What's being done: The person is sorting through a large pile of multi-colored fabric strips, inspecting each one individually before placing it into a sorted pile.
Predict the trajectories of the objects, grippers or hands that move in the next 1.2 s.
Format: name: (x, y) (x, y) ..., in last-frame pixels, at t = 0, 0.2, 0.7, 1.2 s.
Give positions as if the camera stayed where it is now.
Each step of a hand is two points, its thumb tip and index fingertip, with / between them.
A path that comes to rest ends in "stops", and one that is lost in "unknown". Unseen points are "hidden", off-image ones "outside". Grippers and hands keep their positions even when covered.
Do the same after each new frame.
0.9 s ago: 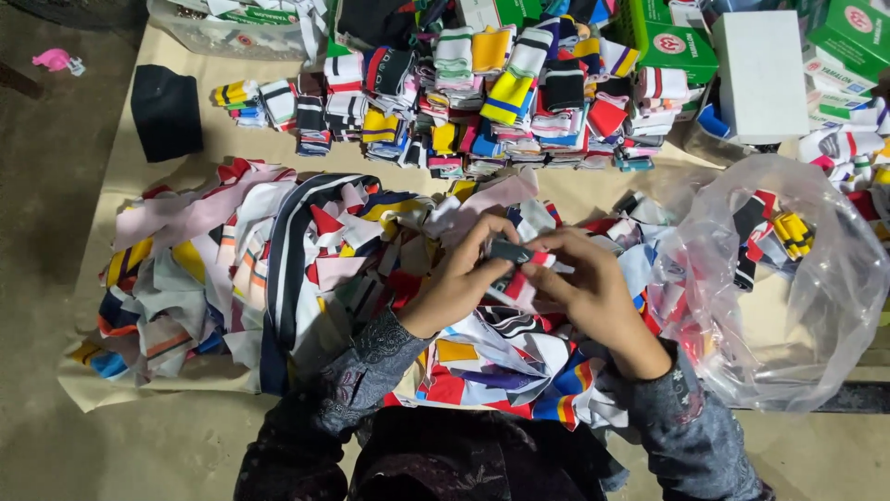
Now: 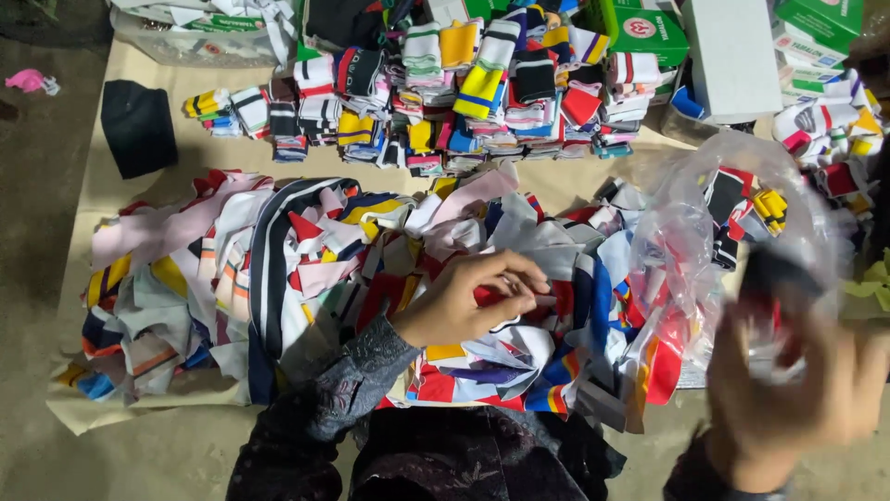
left hand: (532, 306)/(543, 284) (506, 280)/(516, 272) (475, 217)/(483, 205) (493, 195)/(507, 192)
right hand: (766, 316)/(776, 354) (687, 337)/(708, 369) (548, 317)/(566, 262) (585, 248)/(578, 245)

